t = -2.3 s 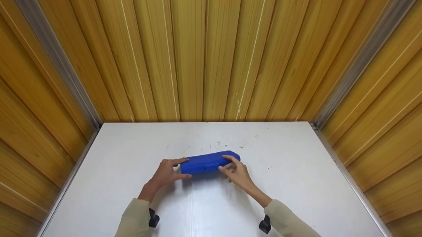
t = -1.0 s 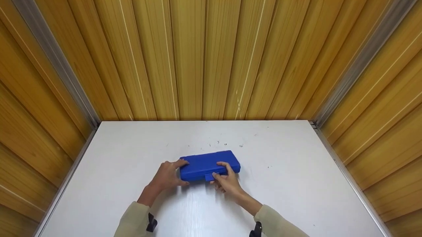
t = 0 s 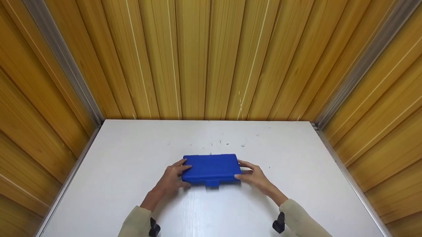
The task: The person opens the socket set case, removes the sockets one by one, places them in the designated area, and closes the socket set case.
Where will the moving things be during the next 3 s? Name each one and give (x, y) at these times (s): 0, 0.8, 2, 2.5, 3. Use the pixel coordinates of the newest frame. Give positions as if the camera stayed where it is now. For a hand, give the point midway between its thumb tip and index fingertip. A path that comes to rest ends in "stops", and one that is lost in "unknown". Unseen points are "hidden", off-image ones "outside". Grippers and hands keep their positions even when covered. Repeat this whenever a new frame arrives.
right hand: (241, 170) (241, 175) (241, 156) (239, 149) (238, 165)

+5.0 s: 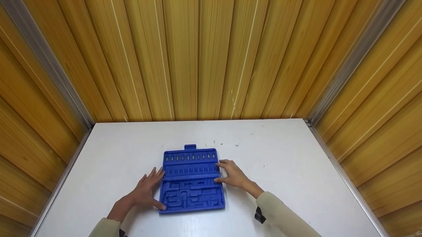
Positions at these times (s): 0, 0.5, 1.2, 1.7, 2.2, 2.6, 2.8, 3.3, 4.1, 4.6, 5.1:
small metal bit socket: (167, 159) (167, 159) (169, 151) (166, 152) (165, 154) (166, 158) (171, 158) (203, 152) (227, 155) stops
right hand: (219, 175) (195, 160) (172, 158) (169, 160) (167, 162) (169, 163) (174, 164) (206, 154) (230, 157) stops

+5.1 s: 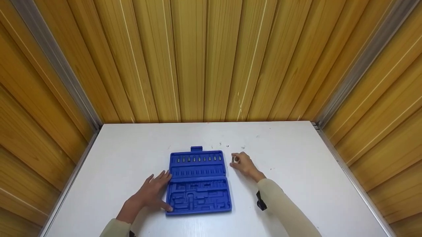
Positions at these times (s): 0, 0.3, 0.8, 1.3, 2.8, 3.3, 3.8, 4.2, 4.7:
small metal bit socket: (179, 160) (179, 160) (179, 160) (179, 160) (178, 159) (186, 158) (203, 157) (216, 158) (230, 157)
right hand: (235, 162) (236, 162) (211, 157) (183, 161) (181, 163) (190, 163) (205, 158) (217, 161) (231, 159)

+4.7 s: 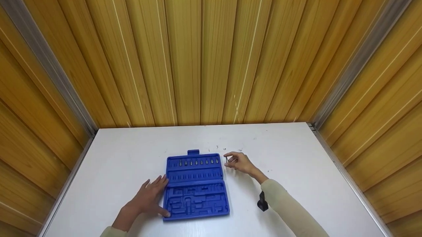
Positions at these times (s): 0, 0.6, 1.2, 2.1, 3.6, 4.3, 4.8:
right hand: (228, 163) (236, 165) (236, 166) (216, 163) (184, 164) (183, 166) (187, 164)

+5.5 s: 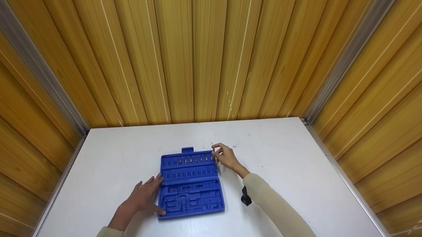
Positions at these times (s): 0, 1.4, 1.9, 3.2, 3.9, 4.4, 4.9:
small metal bit socket: (214, 150) (233, 156) stops
right hand: (216, 152) (235, 159) (233, 161) (200, 162) (184, 160) (183, 161) (182, 163)

